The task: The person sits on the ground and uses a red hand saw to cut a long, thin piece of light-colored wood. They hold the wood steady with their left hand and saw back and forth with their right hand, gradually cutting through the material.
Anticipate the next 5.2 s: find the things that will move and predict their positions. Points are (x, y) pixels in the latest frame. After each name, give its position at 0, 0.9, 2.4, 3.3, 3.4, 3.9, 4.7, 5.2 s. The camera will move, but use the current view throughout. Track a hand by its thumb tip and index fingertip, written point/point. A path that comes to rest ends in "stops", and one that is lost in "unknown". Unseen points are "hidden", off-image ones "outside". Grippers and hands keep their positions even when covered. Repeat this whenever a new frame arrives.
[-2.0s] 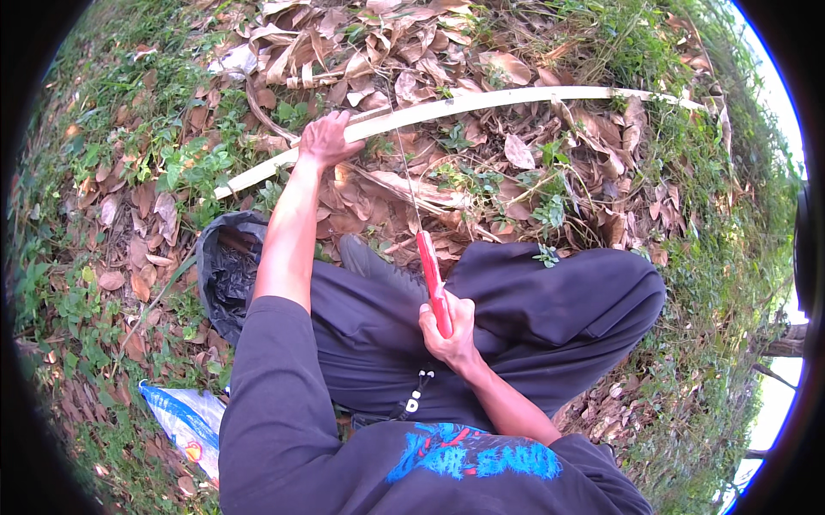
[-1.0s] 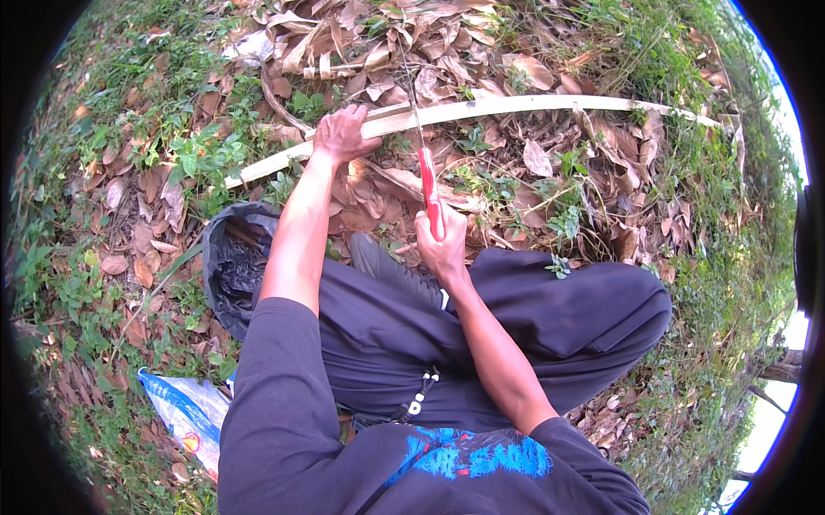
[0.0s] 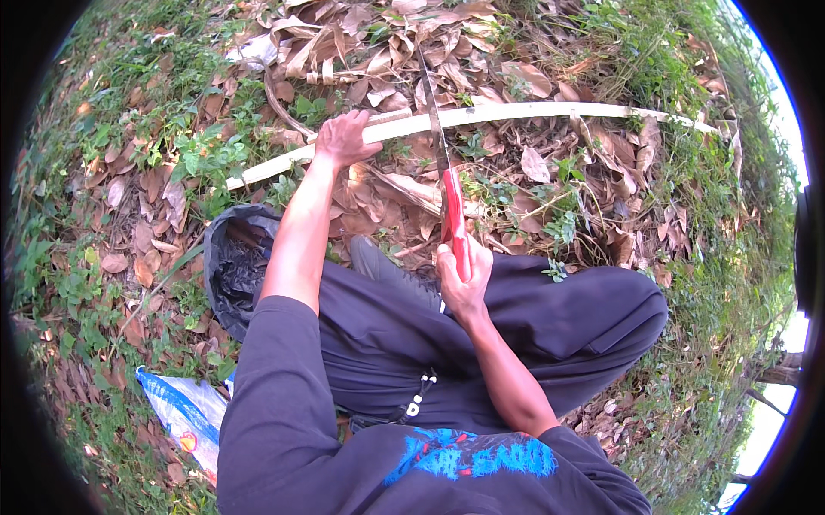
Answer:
red-handled hand saw: (446, 167) (433, 208) (435, 208) (431, 217) (426, 214) (438, 226) (455, 214) (447, 210)
right hand: (443, 247)/(443, 253) (431, 284)/(435, 292) (436, 288)/(439, 300) (430, 294)/(435, 304) (427, 292)/(432, 301) (440, 309)/(444, 317) (454, 292)/(458, 306) (446, 287)/(452, 300)

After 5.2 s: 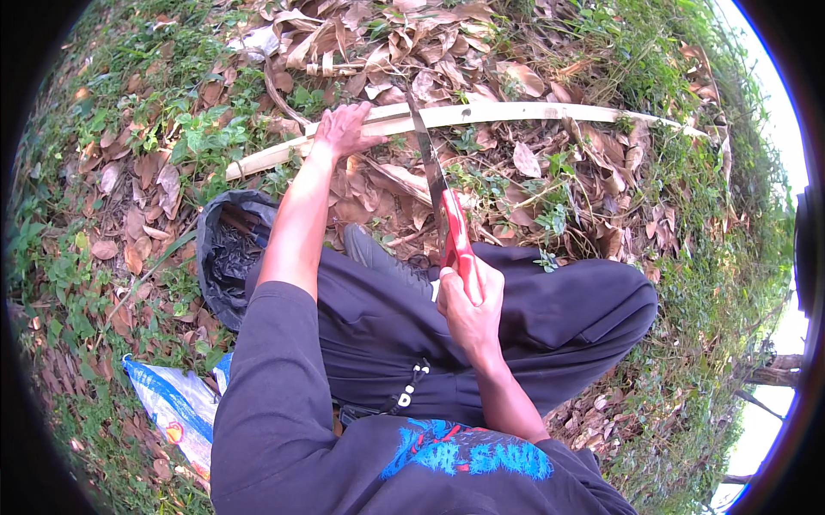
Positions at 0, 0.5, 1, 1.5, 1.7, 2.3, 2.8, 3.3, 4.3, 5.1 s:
red-handled hand saw: (442, 196) (438, 192) (442, 202) (430, 195) (427, 171) (432, 151) (429, 168) (427, 190) (418, 180) (425, 197)
left hand: (385, 140)/(366, 107) (391, 140)/(371, 107) (387, 140)/(365, 112) (382, 143)/(365, 113) (375, 140)/(361, 115) (374, 140)/(362, 114) stops
right hand: (440, 271)/(446, 284) (448, 259)/(451, 275) (453, 271)/(456, 291) (432, 267)/(436, 281) (437, 239)/(441, 257) (439, 216)/(446, 233) (434, 241)/(437, 253) (427, 262)/(432, 275) (416, 250)/(419, 258) (424, 269)/(425, 275)

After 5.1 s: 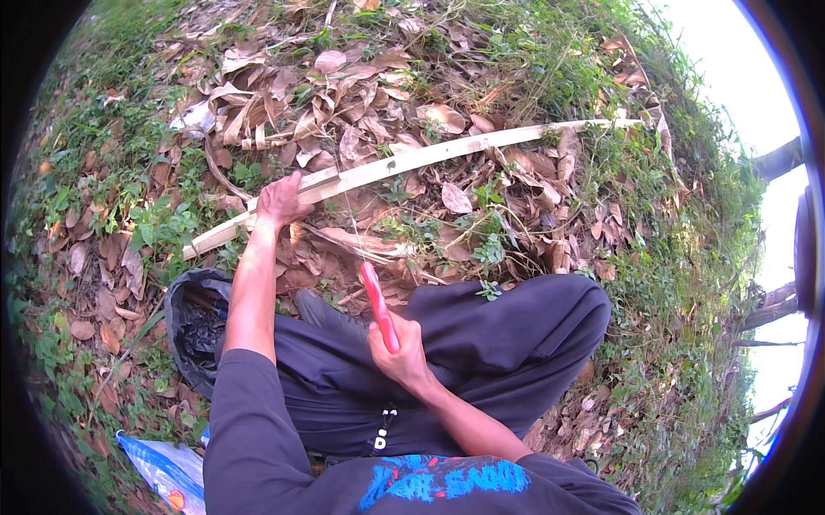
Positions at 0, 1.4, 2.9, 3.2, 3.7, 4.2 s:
red-handled hand saw: (362, 255) (353, 220) (372, 272) (352, 211) (366, 234) (366, 265)
right hand: (372, 321)/(375, 326) (360, 287)/(363, 293) (381, 341)/(384, 341) (361, 275)/(364, 281) (376, 303)/(378, 306) (377, 327)/(382, 335)

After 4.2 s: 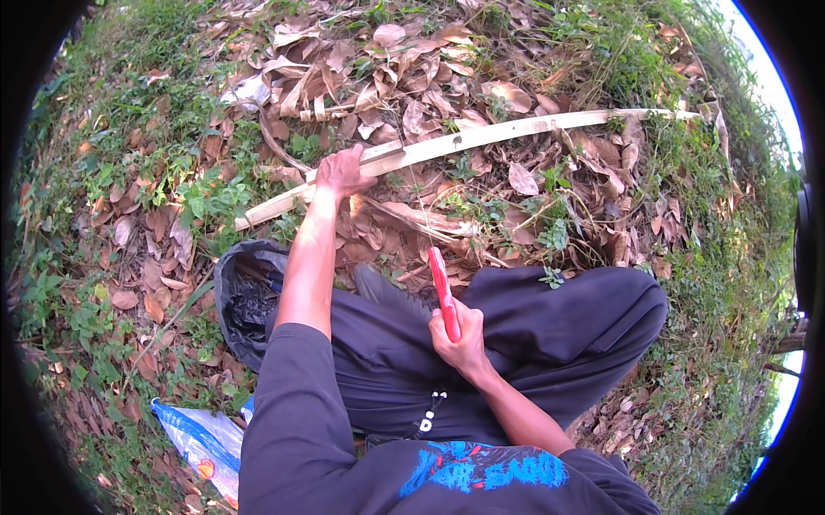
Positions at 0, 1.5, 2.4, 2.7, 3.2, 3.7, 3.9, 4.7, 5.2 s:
red-handled hand saw: (429, 242) (436, 226) (431, 217) (431, 216) (425, 225) (428, 214) (426, 214) (425, 188) (429, 214)
right hand: (436, 307)/(441, 315) (452, 297)/(457, 308) (442, 289)/(448, 301) (444, 287)/(450, 293) (422, 302)/(436, 300) (439, 280)/(444, 296) (442, 277)/(447, 296) (443, 240)/(447, 259) (442, 282)/(447, 299)

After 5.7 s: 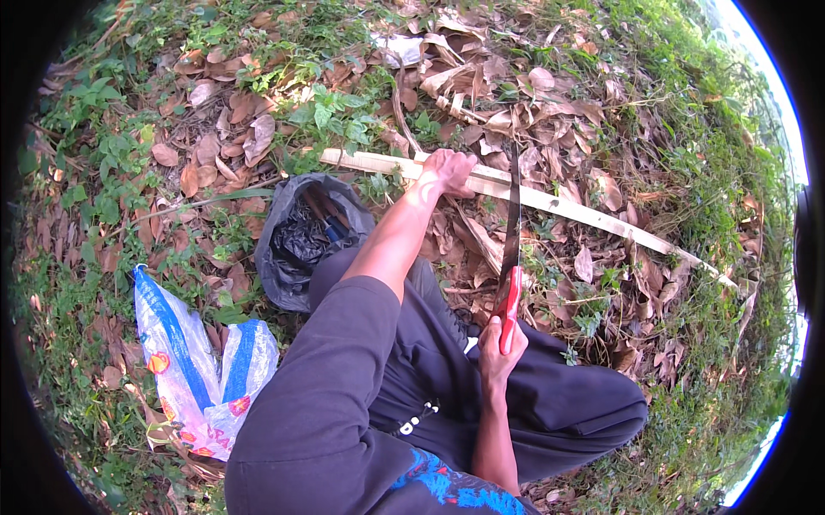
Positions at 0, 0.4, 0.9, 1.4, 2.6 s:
red-handled hand saw: (512, 255) (507, 266) (508, 253) (514, 222) (650, 415)
right hand: (495, 317)/(489, 333) (492, 332)/(485, 351) (488, 309)/(485, 327) (495, 275)/(494, 295) outside

